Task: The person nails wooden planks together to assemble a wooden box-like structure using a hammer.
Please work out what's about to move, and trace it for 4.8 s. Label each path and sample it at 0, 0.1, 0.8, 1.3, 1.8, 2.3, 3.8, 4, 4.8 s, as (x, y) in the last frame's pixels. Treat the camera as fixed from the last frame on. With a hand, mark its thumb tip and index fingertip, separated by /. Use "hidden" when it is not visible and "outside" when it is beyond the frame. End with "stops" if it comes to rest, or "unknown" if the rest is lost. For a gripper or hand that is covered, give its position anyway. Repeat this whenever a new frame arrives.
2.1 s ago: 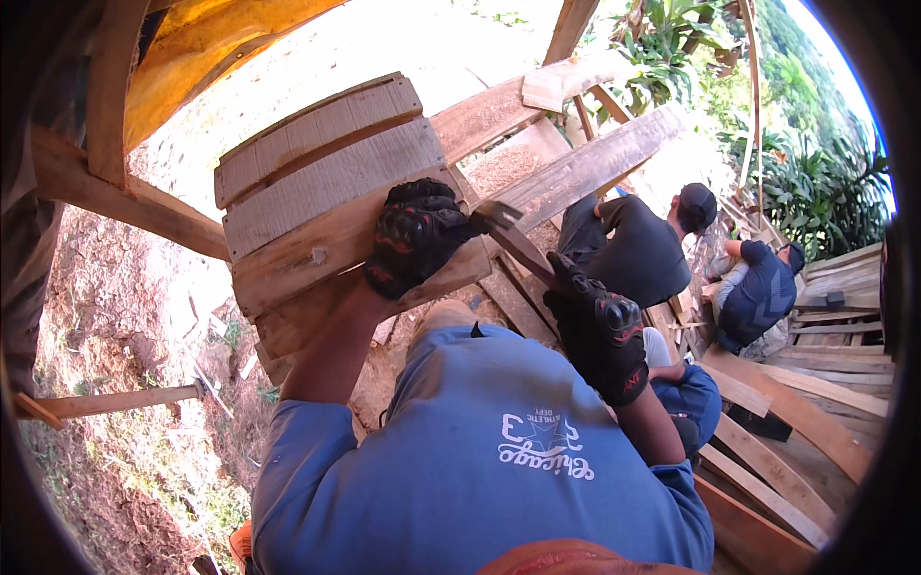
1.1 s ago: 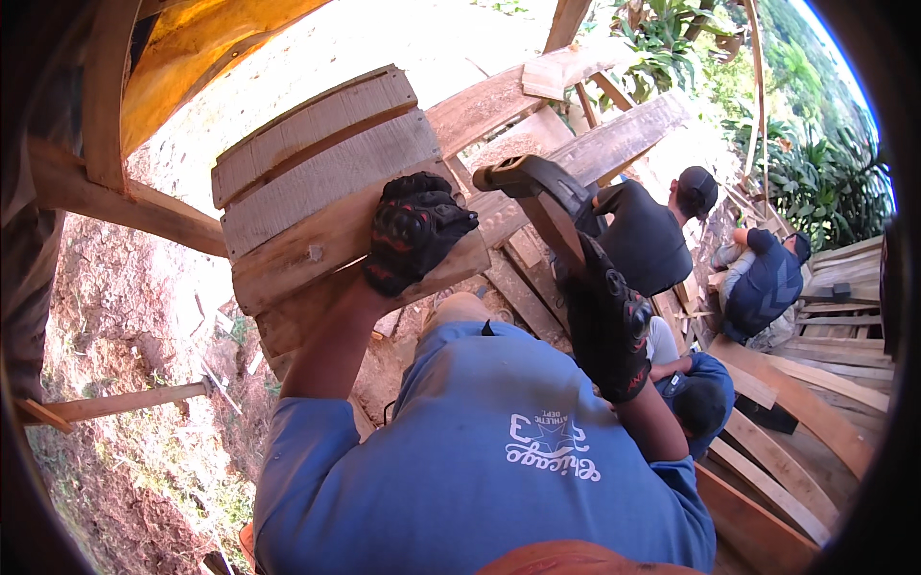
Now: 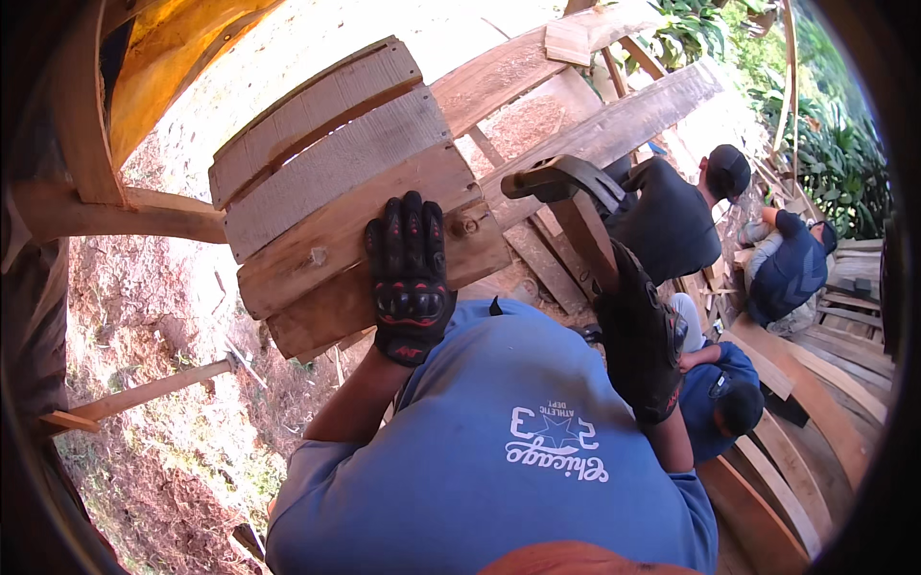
claw hammer with wooden handle: (580, 220) (583, 215) (560, 233) (533, 228) (466, 192) (457, 202) (561, 241) (566, 221) (544, 227)
left hand: (432, 267)/(425, 206) (434, 266)/(427, 205) (447, 255)/(439, 204) (450, 256)/(441, 203) (450, 255)/(441, 202) (446, 259)/(438, 207) (439, 259)/(429, 203) (460, 272)/(431, 203) (499, 213)/(486, 190)
right hand: (596, 302)/(604, 245) (602, 300)/(610, 243) (594, 308)/(596, 251) (579, 315)/(571, 250) (565, 255)/(537, 206) (559, 252)/(548, 224) (587, 312)/(594, 261) (591, 296)/(600, 247) (592, 294)/(589, 245)

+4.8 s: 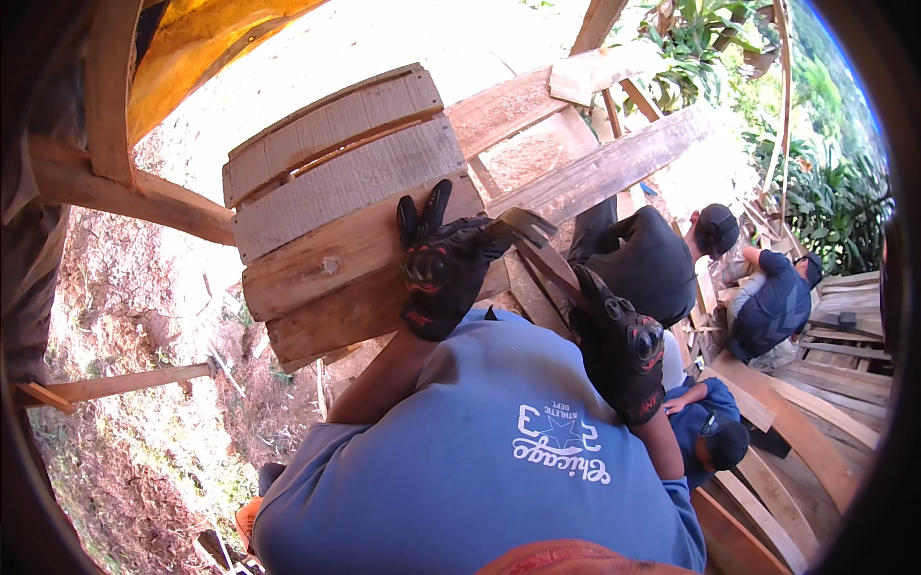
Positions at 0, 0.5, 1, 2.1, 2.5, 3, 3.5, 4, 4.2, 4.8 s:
claw hammer with wooden handle: (543, 254) (591, 273) (547, 259) (600, 223) (580, 202) (559, 242) (554, 268) (590, 262) (546, 262) (593, 247)
wooden plank box structure: (357, 214) (359, 215) (358, 216) (344, 222) (338, 221) (359, 225) stops
left hand: (501, 239)/(491, 217) (501, 243)/(494, 230) (497, 237)/(493, 227) (503, 236)/(490, 232) (511, 282)/(475, 223) (487, 295)/(467, 245) (444, 275)/(445, 223) (450, 270)/(448, 223) stops
right hand: (582, 317)/(582, 272) (595, 326)/(602, 282) (584, 320)/(586, 275) (584, 301)/(584, 266) (591, 255)/(583, 241) (569, 305)/(578, 275) (576, 336)/(585, 285) (592, 330)/(599, 277) (579, 329)/(583, 281) (604, 328)/(620, 279)

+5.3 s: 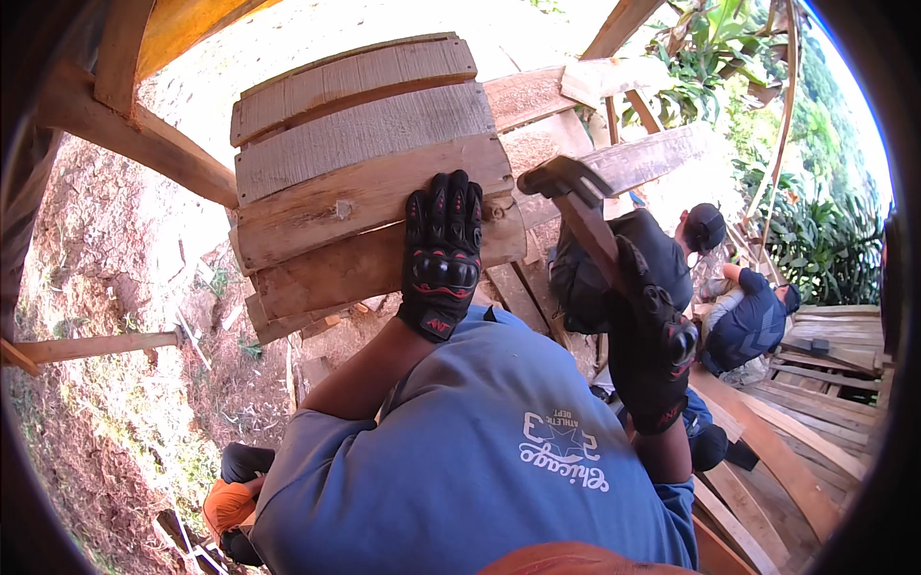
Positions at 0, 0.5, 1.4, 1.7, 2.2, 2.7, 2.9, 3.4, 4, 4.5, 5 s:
claw hammer with wooden handle: (584, 221) (610, 213) (714, 240) (663, 215) (718, 250) (618, 255) (647, 228) (681, 280) (583, 252) (623, 244) (656, 276)
right hand: (611, 299)/(618, 245) (607, 291)/(618, 241) (648, 304)/(677, 263) (634, 306)/(655, 263) (651, 317)/(680, 280) (609, 316)/(630, 281) (623, 302)/(646, 265) (605, 312)/(627, 281) (594, 318)/(603, 294) (601, 304)/(608, 293) (603, 322)/(605, 309)

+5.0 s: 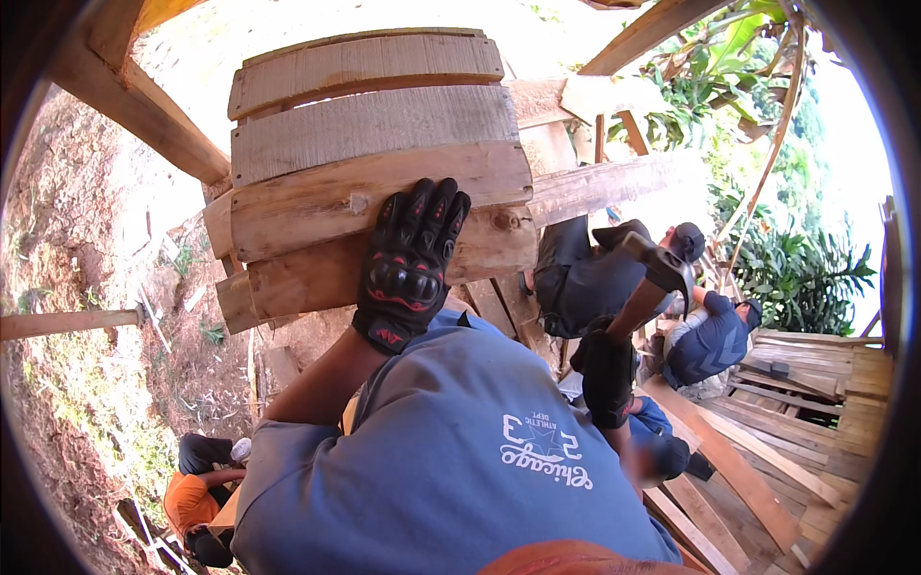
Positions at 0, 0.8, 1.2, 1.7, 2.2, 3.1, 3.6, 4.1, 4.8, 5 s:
claw hammer with wooden handle: (645, 298) (688, 353) (670, 314) (575, 253) (631, 257) (709, 262) (759, 303) (636, 240) (650, 215) (588, 239)
right hand: (592, 336)/(594, 324) (603, 356)/(615, 341) (604, 343)/(615, 331) (577, 328)/(579, 323) (610, 339)/(613, 331) (614, 350)/(620, 334) (630, 330)/(639, 320) (604, 331)/(611, 317) (635, 319)/(634, 311) (601, 324)/(601, 314)

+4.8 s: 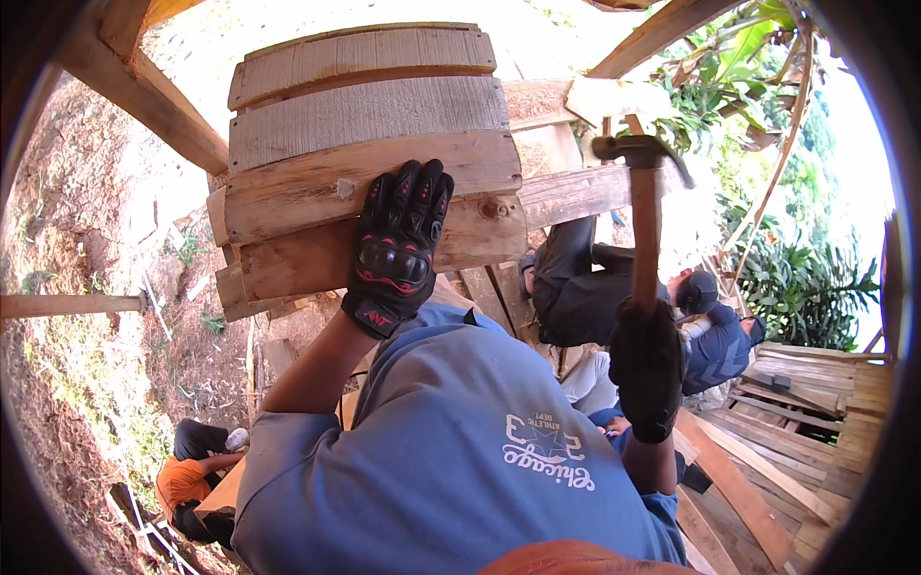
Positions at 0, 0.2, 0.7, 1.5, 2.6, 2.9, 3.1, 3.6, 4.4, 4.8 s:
claw hammer with wooden handle: (646, 213) (583, 237) (560, 251) (619, 267) (552, 234) (552, 217) (544, 213) (530, 210) stops
wooden plank box structure: (371, 158) (380, 156) (384, 155) (401, 150) (395, 142) (392, 141) (395, 137) (391, 142) (373, 144) (360, 124)
left hand: (425, 234)/(445, 180) (430, 234)/(450, 179) (428, 238)/(449, 179) (413, 252)/(437, 177) (410, 260)/(428, 188) (415, 259)/(425, 194) (412, 257)/(433, 191) (422, 258)/(443, 195) (309, 227)/(303, 156) (283, 146)/(288, 80)
right hand: (627, 321)/(626, 314) (593, 326)/(593, 316) (581, 336)/(578, 321) (585, 326)/(578, 330) (538, 263)/(534, 279) (534, 223)/(522, 232) (519, 215)/(509, 223) (493, 254)/(491, 259) (511, 203)/(526, 183) (488, 151)/(514, 128)

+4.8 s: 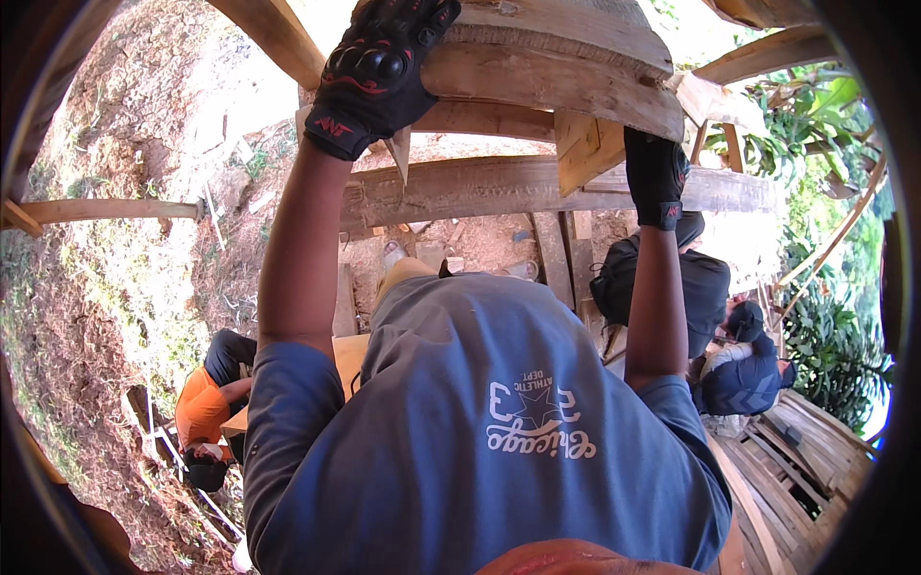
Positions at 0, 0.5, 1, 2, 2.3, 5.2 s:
wooden plank box structure: (507, 65) (531, 65) (554, 58) (542, 70) (527, 44) (493, 41)
left hand: (425, 66)/(448, 1) (431, 41)/outside (401, 48)/outside outside outside outside
right hand: (619, 124)/(645, 108) (539, 233)/(555, 201) (544, 226)/(549, 194) (548, 212)/(568, 213) (530, 184)/(562, 203) (507, 123)/(506, 114)

